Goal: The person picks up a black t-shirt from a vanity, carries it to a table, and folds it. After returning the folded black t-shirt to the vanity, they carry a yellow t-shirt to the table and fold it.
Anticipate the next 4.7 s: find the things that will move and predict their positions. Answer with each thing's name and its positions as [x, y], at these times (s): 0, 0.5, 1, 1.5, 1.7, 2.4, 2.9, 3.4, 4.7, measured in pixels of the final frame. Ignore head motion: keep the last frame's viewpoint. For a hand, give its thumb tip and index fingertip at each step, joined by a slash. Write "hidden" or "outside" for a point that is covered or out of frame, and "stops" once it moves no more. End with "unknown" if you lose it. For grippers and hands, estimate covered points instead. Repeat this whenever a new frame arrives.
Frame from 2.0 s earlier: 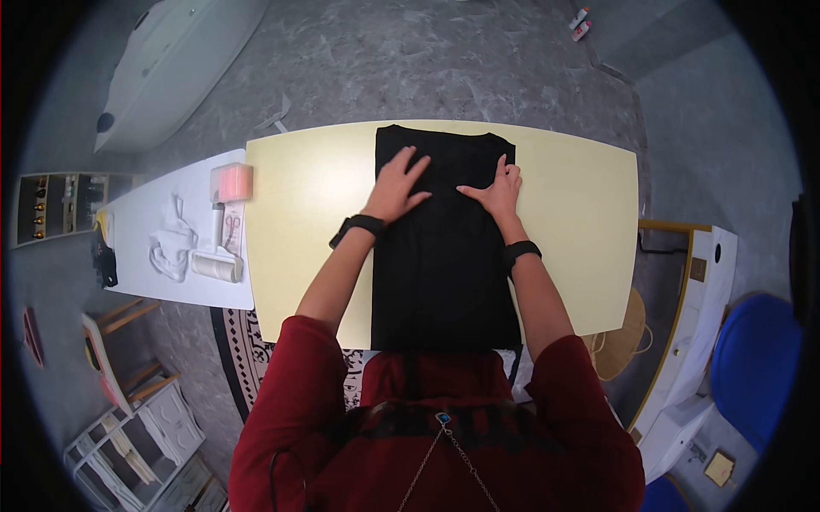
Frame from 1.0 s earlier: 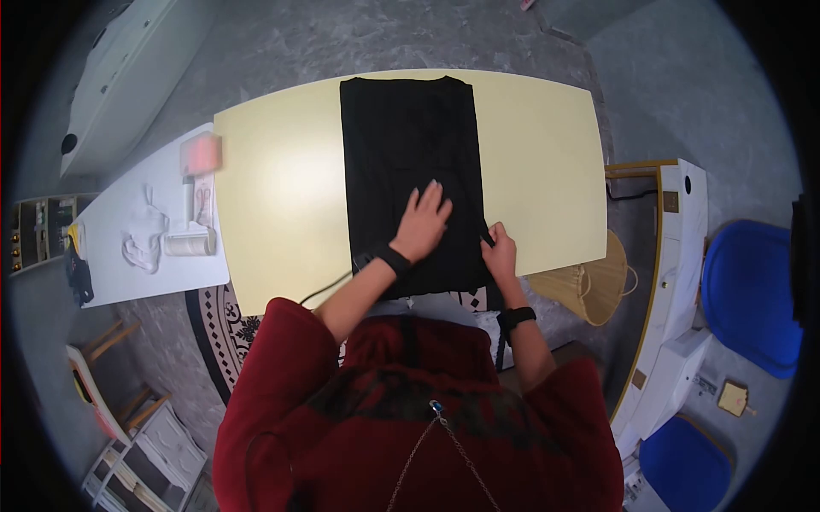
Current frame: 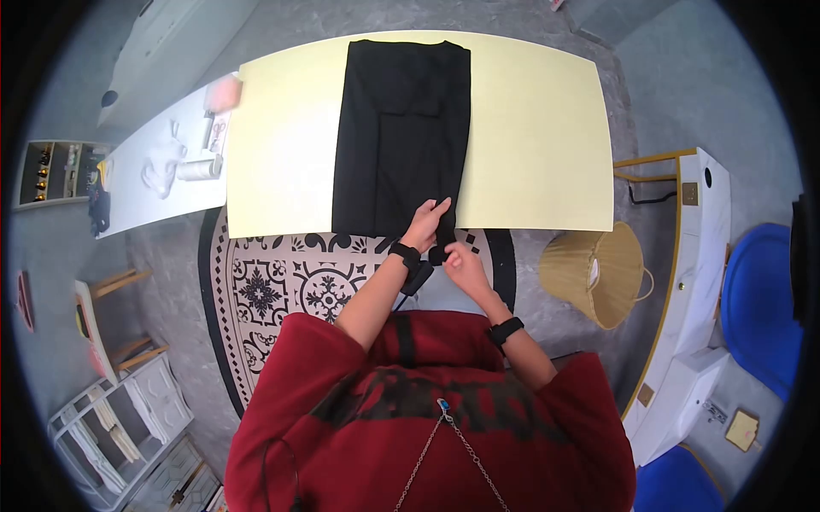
black t-shirt with white MIGHTY print: [402, 138] [402, 140] [403, 137] [404, 141] [404, 144] [407, 170] [405, 171] [403, 168] [409, 140]
left hand: [449, 200]/[448, 206] [440, 233]/[431, 233] [391, 260]/[390, 260] [355, 246]/[346, 232] [359, 257]/[356, 243] [359, 284]/[357, 274] [349, 294]/[357, 268] [341, 279]/[347, 267] [355, 159]/[362, 155]
right hand: [447, 262]/[449, 249] [451, 203]/[456, 186] [448, 206]/[452, 182] [452, 253]/[462, 234] [441, 246]/[450, 231] [457, 289]/[456, 274] [485, 283]/[476, 269] [481, 278]/[482, 269] [475, 151]/[467, 146]

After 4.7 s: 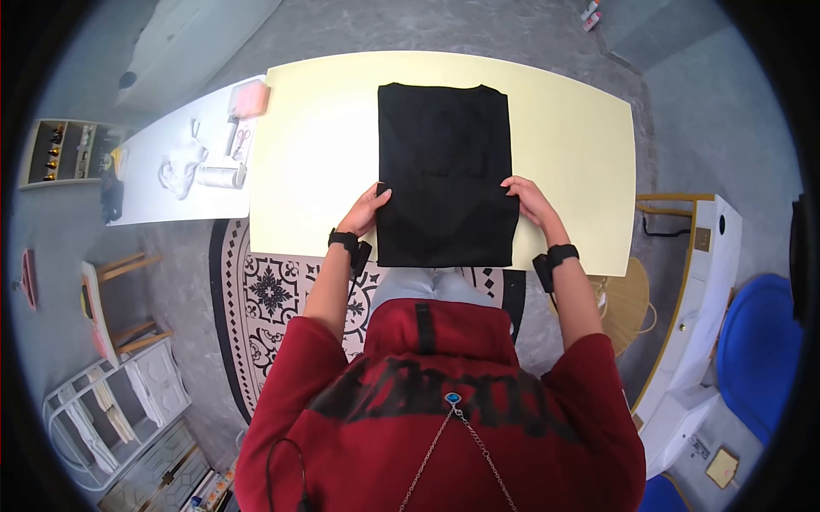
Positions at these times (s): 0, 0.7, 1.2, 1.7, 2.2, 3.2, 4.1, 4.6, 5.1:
black t-shirt with white MIGHTY print: [445, 177] [443, 169] [443, 168] [441, 160] [432, 143] [440, 197] [474, 216] [506, 362] [501, 484]
left hand: [389, 191]/[396, 186] [396, 186]/[390, 178] [381, 180]/[373, 174] [392, 104]/[377, 96] [371, 131]/[374, 121] [391, 204]/[417, 173] [423, 189]/[409, 165] [489, 303]/[494, 296] [527, 459]/[526, 458]
right hand: [508, 193]/[501, 187] [501, 189]/[501, 178] [511, 186]/[520, 178] [490, 111]/[499, 114] [522, 130]/[524, 130] [493, 209]/[505, 195] [495, 256]/[518, 257] [508, 373]/[510, 368] [464, 479]/[463, 479]

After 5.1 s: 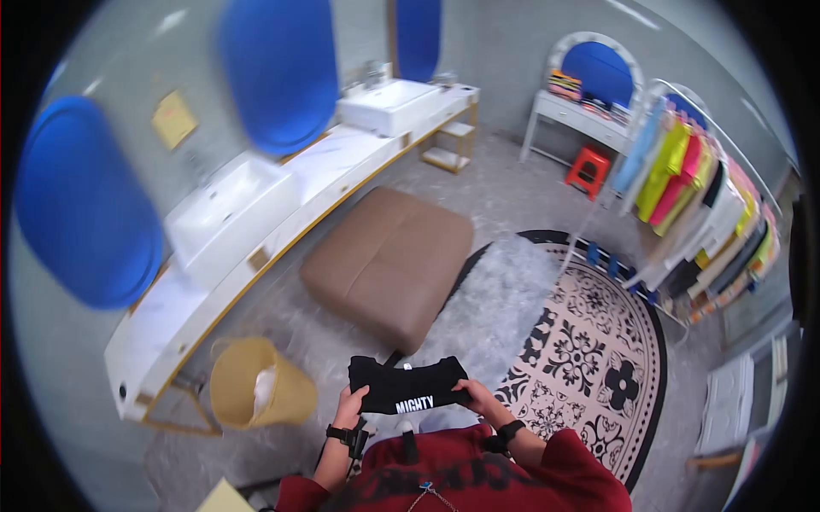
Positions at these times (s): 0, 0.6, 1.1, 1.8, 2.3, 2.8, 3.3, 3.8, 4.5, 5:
black t-shirt with white MIGHTY print: [407, 387] [515, 246] [536, 166] [556, 120] [575, 99] [597, 84] [596, 99] [595, 93] hidden hidden
left hand: [368, 387]/[371, 381] [484, 244]/[485, 245] [513, 164]/[514, 167] [539, 120]/[540, 122] [565, 98]/[566, 100] [588, 81]/[589, 82] [584, 100]/[580, 97] [573, 110]/[572, 112] [551, 160]/[551, 165] [556, 172]/[557, 176]
right hand: [454, 388]/[456, 388] [537, 266]/[537, 266] [555, 187]/[555, 188] [571, 137]/[570, 137] [588, 114]/[588, 115] [610, 93]/[610, 92] [610, 112]/[611, 115] [583, 103]/[582, 104] [530, 140]/[528, 142] [513, 161]/[508, 163]

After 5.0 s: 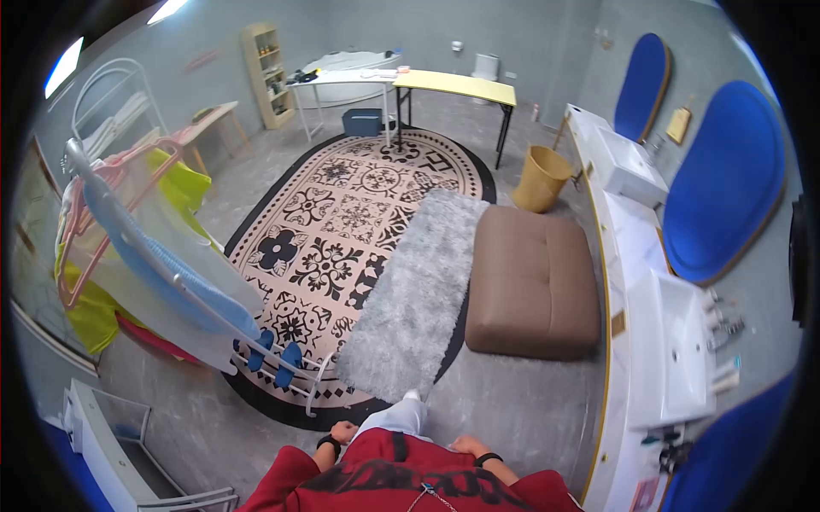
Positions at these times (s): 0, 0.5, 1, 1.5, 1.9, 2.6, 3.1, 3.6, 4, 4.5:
black t-shirt with red print: [306, 77] [306, 77] [306, 77] [306, 77] [306, 77] [306, 77] [306, 77] [307, 75] [309, 64] [316, 57]
left hand: [358, 428]/[355, 429] [377, 311]/[373, 317] [368, 259]/[367, 267] [343, 178]/[340, 184] [332, 140]/[331, 145] [302, 116]/[300, 120] [309, 76]/[302, 71] [307, 80]/[307, 76] [310, 64]/[311, 61] [313, 65]/[314, 61]
right hand: [448, 445]/[455, 447] [467, 303]/[468, 303] [431, 210]/[436, 213] [403, 156]/[406, 160] [377, 130]/[379, 134] [331, 96]/[331, 98] [312, 73]/[317, 78] [314, 74]/[316, 80] [317, 64]/[314, 66] [322, 50]/[324, 49]

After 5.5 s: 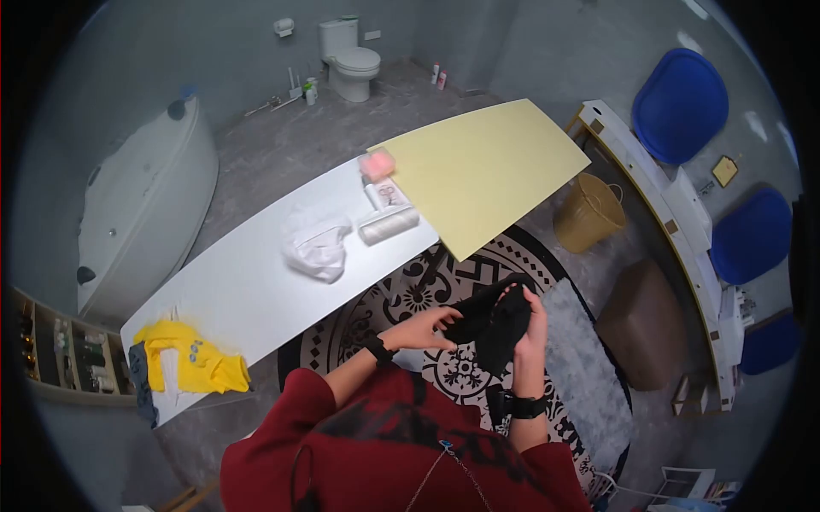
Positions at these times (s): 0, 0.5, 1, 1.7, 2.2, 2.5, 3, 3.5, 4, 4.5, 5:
black t-shirt with red print: [493, 320] [550, 217] [526, 171] [508, 178] [501, 169] [494, 164] [490, 173] [493, 162] stops
left hand: [452, 344]/[457, 314] [509, 232]/[510, 225] [486, 176]/[484, 179] [510, 188]/[500, 179] [457, 146]/[454, 147] [454, 151]/[446, 138] [439, 183]/[430, 184] [430, 167]/[419, 168] [438, 195]/[437, 203] stops
right hand: [526, 289]/[516, 287] [585, 199]/[577, 192] [570, 145]/[561, 141] [519, 153]/[522, 154] [499, 129]/[495, 132] [509, 140]/[508, 130] [531, 143]/[528, 141] [532, 136]/[533, 129] [529, 142]/[530, 137] [516, 139]/[513, 136] [525, 135]/[524, 128]

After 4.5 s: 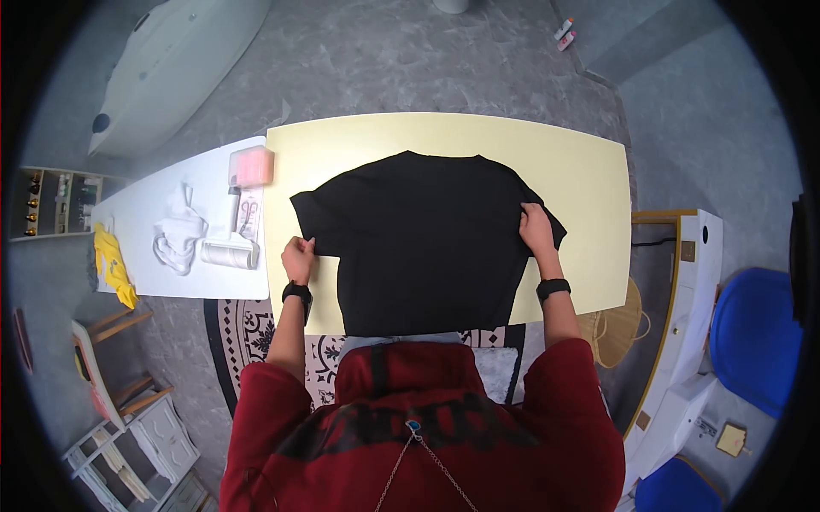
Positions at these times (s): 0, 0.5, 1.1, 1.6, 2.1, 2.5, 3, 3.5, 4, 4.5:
black t-shirt with red print: [430, 241] [431, 242] [432, 249] [421, 247] [425, 247] [423, 242] [420, 245] [450, 244] stops
left hand: [312, 240]/[307, 248] [310, 242]/[300, 245] [346, 277]/[340, 285] [326, 257]/[323, 263] [333, 265]/[322, 264] [310, 218]/[298, 225] [315, 223]/[309, 231] [434, 230]/[431, 224] [385, 207]/[384, 188] [395, 286]/[380, 278]
right hand: [523, 211]/[525, 201] [550, 211]/[561, 198] [531, 275]/[530, 286] [520, 277]/[526, 270] [523, 281]/[524, 287] [531, 234]/[537, 232] [511, 222]/[523, 206] [419, 191]/[417, 203] [450, 202]/[456, 207] [453, 209]/[465, 200]

